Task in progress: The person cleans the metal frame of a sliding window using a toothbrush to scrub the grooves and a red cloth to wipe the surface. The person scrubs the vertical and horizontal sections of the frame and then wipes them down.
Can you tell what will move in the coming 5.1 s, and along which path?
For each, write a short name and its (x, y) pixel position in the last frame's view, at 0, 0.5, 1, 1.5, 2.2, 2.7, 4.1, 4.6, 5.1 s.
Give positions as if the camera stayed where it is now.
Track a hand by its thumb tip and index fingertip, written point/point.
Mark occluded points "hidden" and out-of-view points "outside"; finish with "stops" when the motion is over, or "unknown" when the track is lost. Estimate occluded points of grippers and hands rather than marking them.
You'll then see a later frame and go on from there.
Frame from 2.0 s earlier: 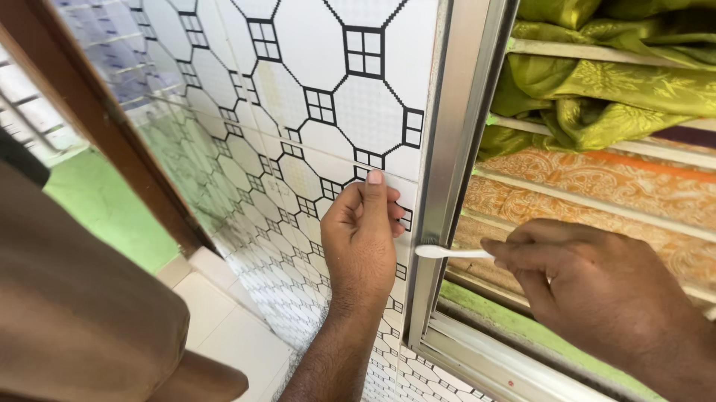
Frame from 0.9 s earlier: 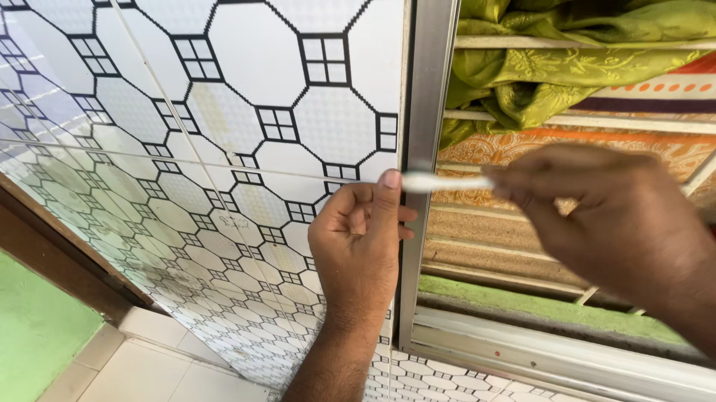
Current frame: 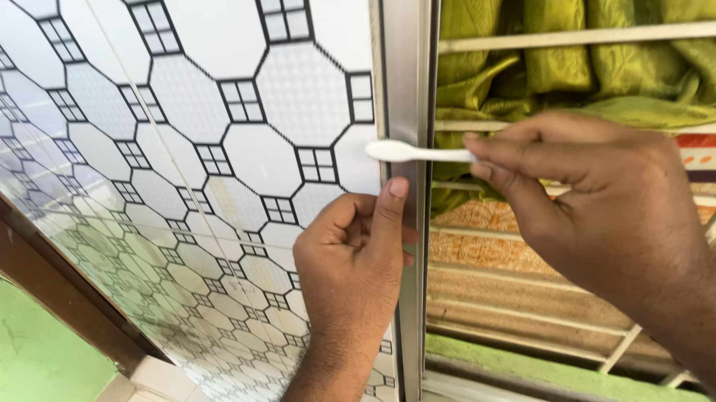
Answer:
white and green toothbrush: (475, 155) (522, 5) outside outside outside (405, 31) (450, 284) (451, 283) (456, 321)
left hand: (399, 191)/(405, 220) (407, 6)/(391, 20) outside outside (316, 55)/(266, 8) (283, 58)/(258, 33) (383, 305)/(375, 302) (374, 322)/(378, 322) (370, 331)/(376, 331)
right hand: (489, 163)/(479, 157) (547, 20)/(529, 7) outside outside outside (435, 42)/(414, 40) (463, 292)/(464, 294) (464, 285)/(464, 293) (466, 320)/(465, 329)

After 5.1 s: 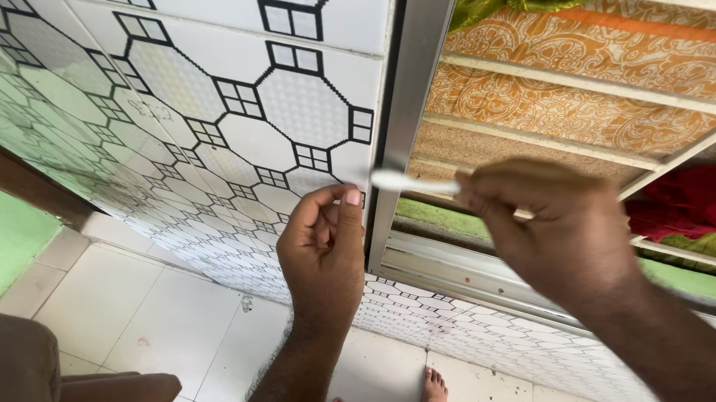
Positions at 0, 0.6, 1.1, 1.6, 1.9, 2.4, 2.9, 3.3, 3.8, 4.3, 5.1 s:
white and green toothbrush: (459, 188) (439, 207) (439, 224) (443, 228) (424, 256) (420, 262) (418, 273) (390, 290) (384, 311) (388, 324) (341, 275)
left hand: (353, 194)/(360, 195) (369, 207)/(367, 198) (368, 213)/(365, 203) (366, 223)/(369, 220) (369, 245)/(367, 243) (371, 256)/(369, 251) (371, 256)/(370, 244) (389, 251)/(377, 251) (396, 270)/(390, 265) (399, 280)/(391, 262) (348, 251)/(352, 242)
right hand: (472, 187)/(467, 197) (447, 213)/(443, 211) (446, 219)/(440, 226) (449, 229)/(446, 234) (426, 251)/(424, 258) (424, 260)/(421, 261) (416, 274)/(409, 272) (395, 289)/(384, 268) (390, 308)/(379, 290) (393, 316)/(383, 299) (342, 275)/(352, 262)

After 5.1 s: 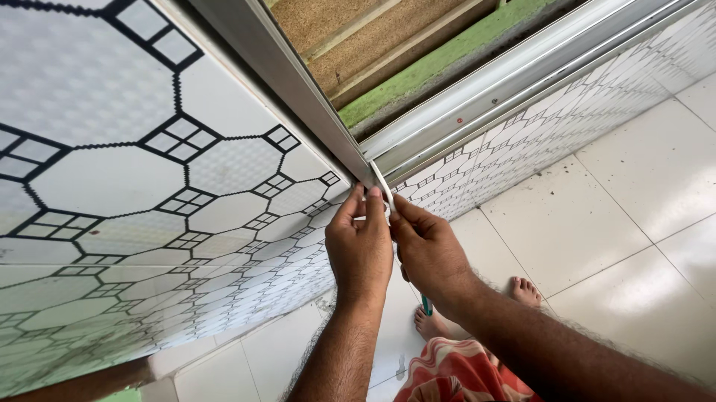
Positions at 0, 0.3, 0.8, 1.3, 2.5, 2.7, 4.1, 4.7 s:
white and green toothbrush: (395, 219) (377, 223) (367, 230) (395, 206) (474, 181) (470, 184) (390, 45) (387, 26)
left hand: (375, 197)/(369, 189) (359, 196)/(361, 188) (332, 190)/(355, 198) (375, 162)/(389, 211) (465, 120)/(449, 131) (468, 121)/(414, 138) outside (405, 3)/outside
right hand: (396, 218)/(389, 201) (377, 224)/(369, 202) (363, 219)/(349, 209) (394, 200)/(369, 192) (476, 152)/(430, 164) (472, 161)/(432, 169) (412, 13)/(324, 37) (403, 21)/(359, 19)

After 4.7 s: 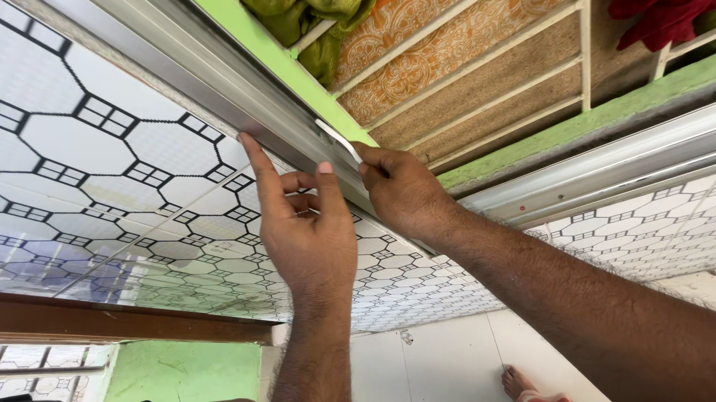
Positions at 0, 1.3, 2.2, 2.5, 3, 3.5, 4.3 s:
white and green toothbrush: (360, 161) (375, 194) (255, 66) outside outside outside outside
left hand: (329, 169)/(242, 137) (324, 173)/(240, 137) (244, 98)/(139, 47) (247, 55)/outside (204, 4)/outside outside outside
right hand: (359, 164)/(353, 152) (375, 199)/(373, 187) (271, 80)/(238, 48) outside outside outside outside

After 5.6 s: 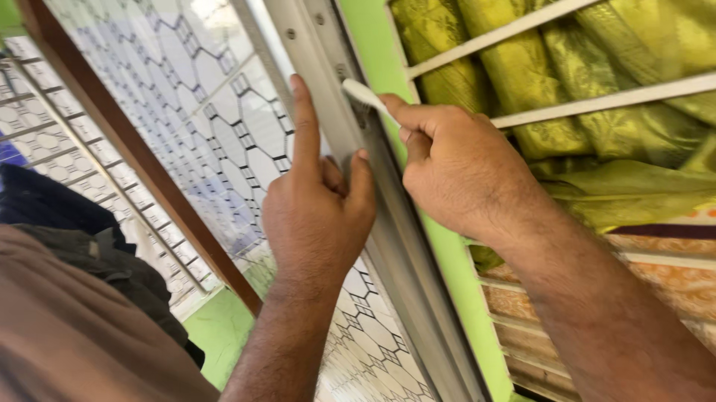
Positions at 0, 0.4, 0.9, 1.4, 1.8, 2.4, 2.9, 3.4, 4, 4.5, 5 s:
white and green toothbrush: (401, 123) (402, 139) (398, 177) (394, 136) (370, 92) (392, 127) (353, 62) (365, 89) (342, 11) (362, 39) outside
left hand: (361, 157)/(292, 85) (362, 169)/(300, 105) (355, 170)/(289, 105) (359, 163)/(298, 97) (351, 160)/(281, 89) (332, 140)/(258, 64) (340, 126)/(254, 44) (325, 117)/(252, 39) (310, 68)/outside outside outside
right hand: (414, 154)/(396, 129) (398, 154)/(389, 103) (400, 184)/(389, 142) (395, 143)/(383, 99) (373, 98)/(355, 63) (391, 140)/(372, 108) (356, 66)/(346, 48) (360, 93)/(352, 77) (335, 12)/(345, 24) (352, 29)/(357, 43) outside

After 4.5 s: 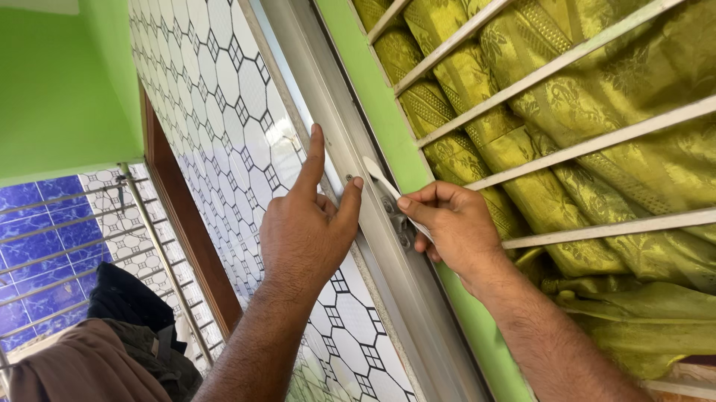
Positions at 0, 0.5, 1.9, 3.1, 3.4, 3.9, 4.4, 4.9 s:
white and green toothbrush: (408, 209) (391, 157) (372, 148) (370, 157) (393, 215) (382, 185) (377, 177) (367, 168)
left hand: (361, 186)/(310, 127) (365, 178)/(316, 121) (345, 179)/(330, 141) (345, 184)/(322, 145) (338, 184)/(317, 148) (343, 189)/(323, 155) (349, 190)/(325, 152) (346, 187)/(318, 149)
right hand: (401, 203)/(405, 211) (386, 152)/(389, 162) (363, 142)/(372, 156) (362, 156)/(374, 170) (371, 197)/(379, 207) (360, 166)/(376, 182) (361, 154)/(378, 172) (353, 160)/(375, 176)

